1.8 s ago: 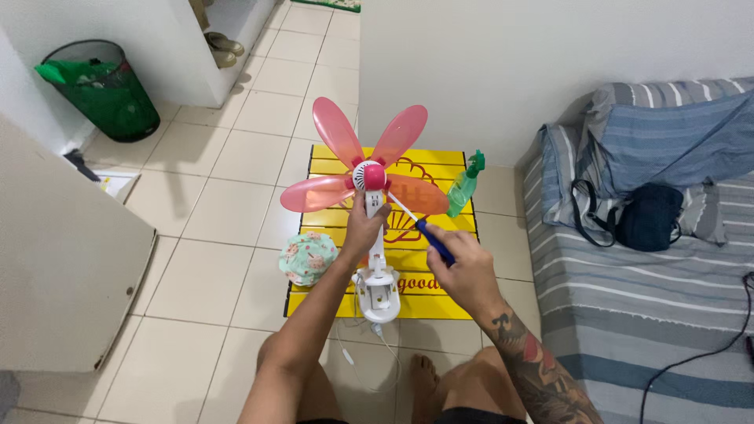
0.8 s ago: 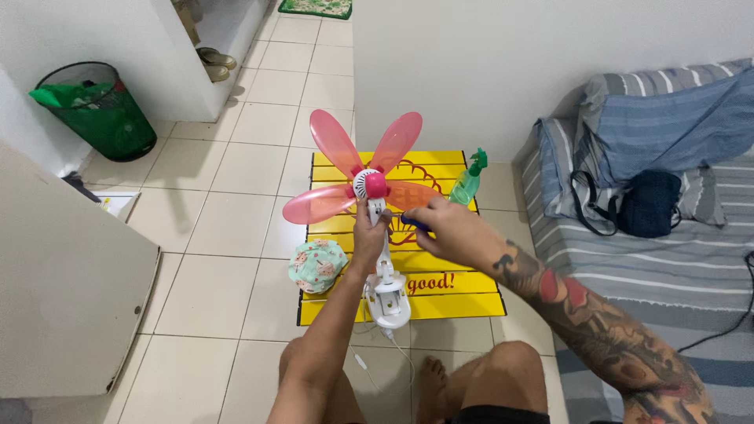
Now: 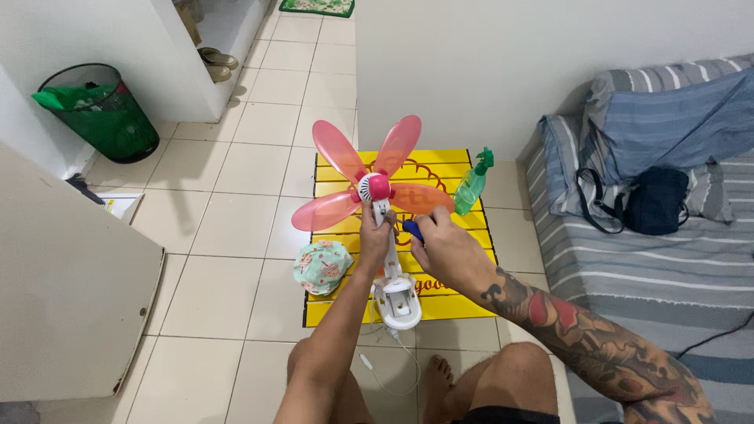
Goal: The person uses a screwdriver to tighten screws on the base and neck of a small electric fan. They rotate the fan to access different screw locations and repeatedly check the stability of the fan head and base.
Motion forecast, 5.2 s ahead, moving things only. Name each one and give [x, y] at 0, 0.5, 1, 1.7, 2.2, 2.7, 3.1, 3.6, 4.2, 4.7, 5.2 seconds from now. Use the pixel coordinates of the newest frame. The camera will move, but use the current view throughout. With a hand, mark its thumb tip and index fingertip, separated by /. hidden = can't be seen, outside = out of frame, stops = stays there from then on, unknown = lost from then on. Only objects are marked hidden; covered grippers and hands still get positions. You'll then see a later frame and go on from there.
blue-handled screwdriver: [409, 226] [404, 234] [403, 233] [406, 234] [405, 233] [409, 236] [415, 235] [423, 238] [431, 243] [454, 270] [435, 278]
right hand: [414, 243]/[419, 226] [408, 252]/[415, 236] [407, 257]/[413, 238] [418, 251]/[415, 232] [425, 252]/[419, 228] [426, 256]/[423, 231] [416, 259]/[431, 231] [431, 259]/[436, 232] [441, 252]/[445, 235] [461, 284]/[468, 267] [442, 293]/[443, 278]

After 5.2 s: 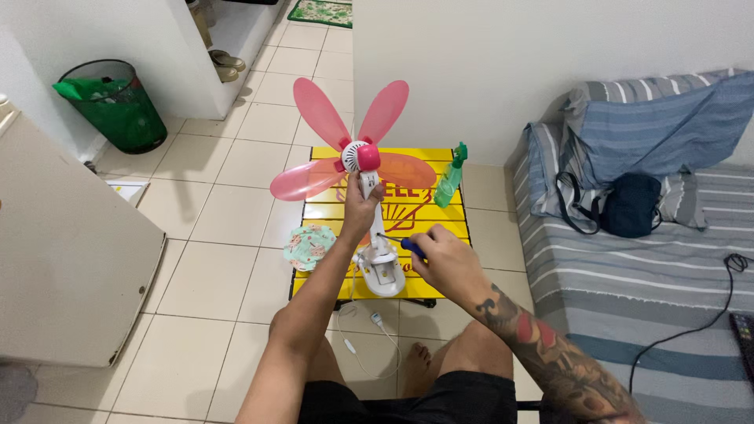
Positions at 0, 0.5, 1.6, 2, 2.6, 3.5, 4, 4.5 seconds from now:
small white clip fan with pink blades: [362, 164] [358, 168] [347, 166] [349, 168] [356, 166] [375, 175] stops
blue-handled screwdriver: [408, 244] [387, 222] [384, 251] [397, 232] [378, 243] [424, 226] [412, 248] [422, 246]
left hand: [381, 185]/[371, 170] [378, 185]/[368, 176] [367, 178]/[354, 165] [370, 183]/[357, 170] [375, 182]/[364, 173] [373, 188]/[372, 186] [360, 187]/[367, 190] [353, 187]/[361, 185]
right hand: [414, 257]/[415, 244] [398, 244]/[389, 231] [386, 274]/[382, 259] [399, 236]/[407, 228] [373, 273]/[370, 261] [436, 236]/[442, 219] [429, 259]/[434, 243] [438, 255]/[443, 241]

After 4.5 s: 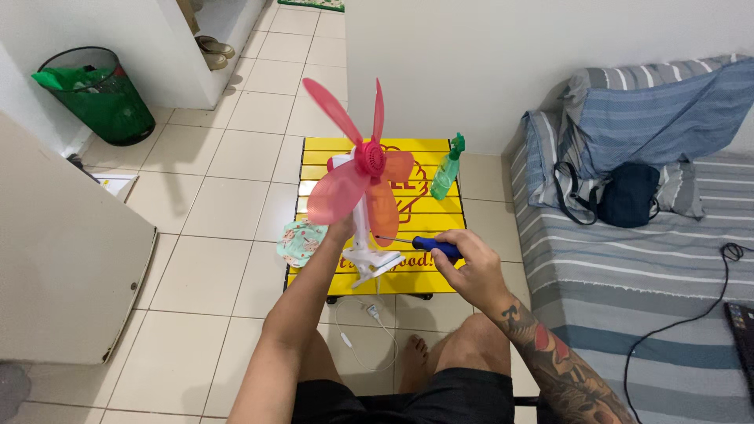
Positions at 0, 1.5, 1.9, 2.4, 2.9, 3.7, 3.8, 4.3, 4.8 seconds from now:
small white clip fan with pink blades: [365, 168] [353, 173] [348, 175] [357, 176] [359, 177] stops
blue-handled screwdriver: [419, 244] [400, 251] [390, 250] [379, 245] [373, 243] [375, 241] stops
left hand: [348, 182]/[357, 179] [343, 187]/[353, 182] [347, 180]/[357, 184] [356, 180]/[367, 188] [360, 181]/[373, 189] [358, 183]/[369, 188] [359, 182]/[371, 189] [364, 186]/[375, 182] [361, 185]/[374, 182]
right hand: [436, 252]/[441, 238] [407, 270]/[411, 254] [396, 271]/[396, 255] [385, 261]/[386, 249] [374, 262]/[377, 241] [380, 253]/[375, 231] [376, 256]/[384, 238] [377, 255]/[392, 240] [383, 256]/[390, 241]

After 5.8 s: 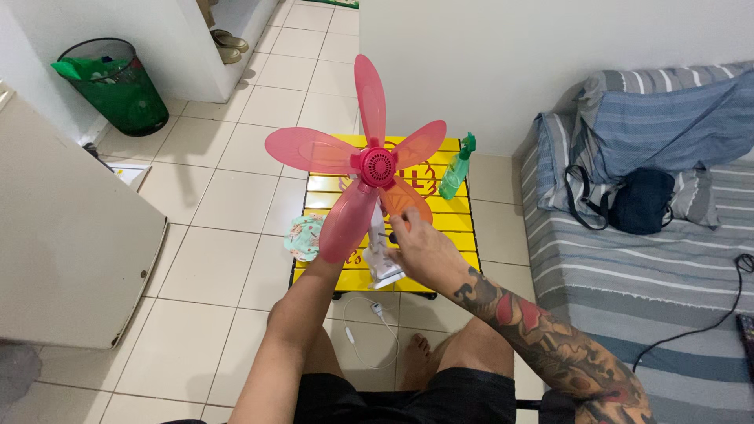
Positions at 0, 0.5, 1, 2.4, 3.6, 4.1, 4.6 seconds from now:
small white clip fan with pink blades: [376, 173] [377, 173] [379, 175] [372, 190] [389, 184] [380, 186] [375, 186]
blue-handled screwdriver: [392, 238] [392, 238] [395, 243] [435, 201] [400, 191] [388, 189] [382, 184]
left hand: [374, 182]/[385, 176] [374, 180]/[385, 179] [376, 186]/[382, 176] [362, 198]/[374, 194] [372, 194]/[382, 195] [370, 196]/[372, 189] [368, 193]/[369, 191]
right hand: [392, 256]/[399, 224] [404, 254]/[396, 226] [408, 254]/[402, 235] [453, 221]/[461, 208] [390, 206]/[393, 206] [379, 204]/[382, 205] [374, 199]/[380, 204]

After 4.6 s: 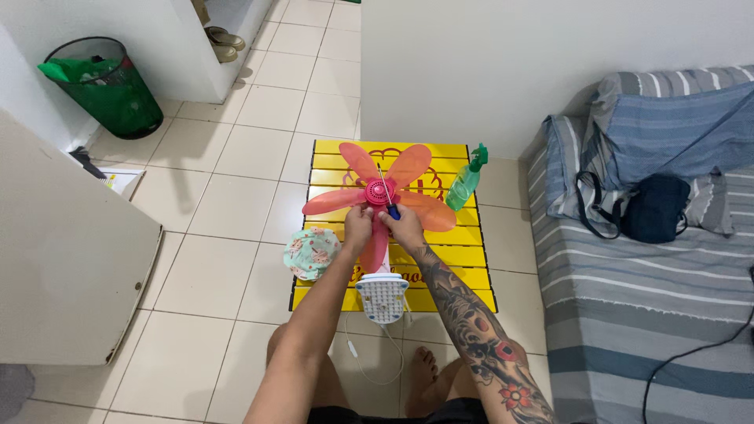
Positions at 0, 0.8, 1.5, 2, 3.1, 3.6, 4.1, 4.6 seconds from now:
small white clip fan with pink blades: [379, 198] [375, 198] [376, 199] [381, 178] [411, 140] [407, 151] [406, 150] [383, 144]
blue-handled screwdriver: [391, 207] [406, 219] [427, 231] [416, 260] [416, 260] [416, 260] hidden hidden
left hand: [372, 205]/[374, 202] [365, 212]/[373, 207] [376, 240]/[384, 236] [386, 226]/[386, 212] [382, 204]/[385, 217] [391, 217]/[402, 232] [387, 219]/[394, 225] [377, 216]/[384, 218]
right hand: [379, 213]/[385, 217] [401, 227]/[408, 221] [426, 249]/[434, 227] [392, 251]/[398, 252] [390, 222]/[383, 221] [391, 227]/[384, 227] [384, 230]/[383, 226] [390, 227]/[381, 220]

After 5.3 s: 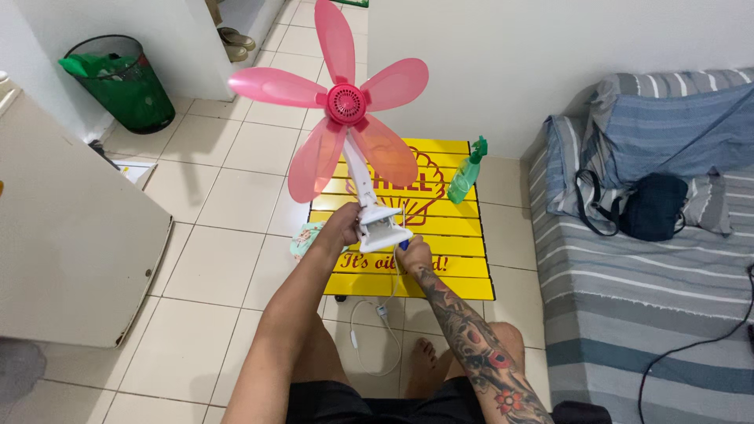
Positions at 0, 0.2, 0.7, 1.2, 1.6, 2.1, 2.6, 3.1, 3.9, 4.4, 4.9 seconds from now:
small white clip fan with pink blades: [346, 114] [339, 113] [324, 121] [329, 118] [329, 119] [330, 120] [328, 119] [327, 120] [329, 117] [336, 117] [337, 117]
blue-handled screwdriver: [404, 243] [410, 233] [432, 209] [399, 232] [386, 226] [383, 223] [382, 223] [385, 224] [408, 220] stops
right hand: [392, 244]/[413, 241] [405, 230]/[422, 235] [444, 227]/[452, 213] [408, 249]/[407, 231] [391, 239]/[389, 223] [392, 236]/[389, 222] [389, 236]/[386, 220] [394, 238]/[390, 222] [427, 227]/[422, 210] [426, 221]/[430, 195] [427, 224]/[430, 200]

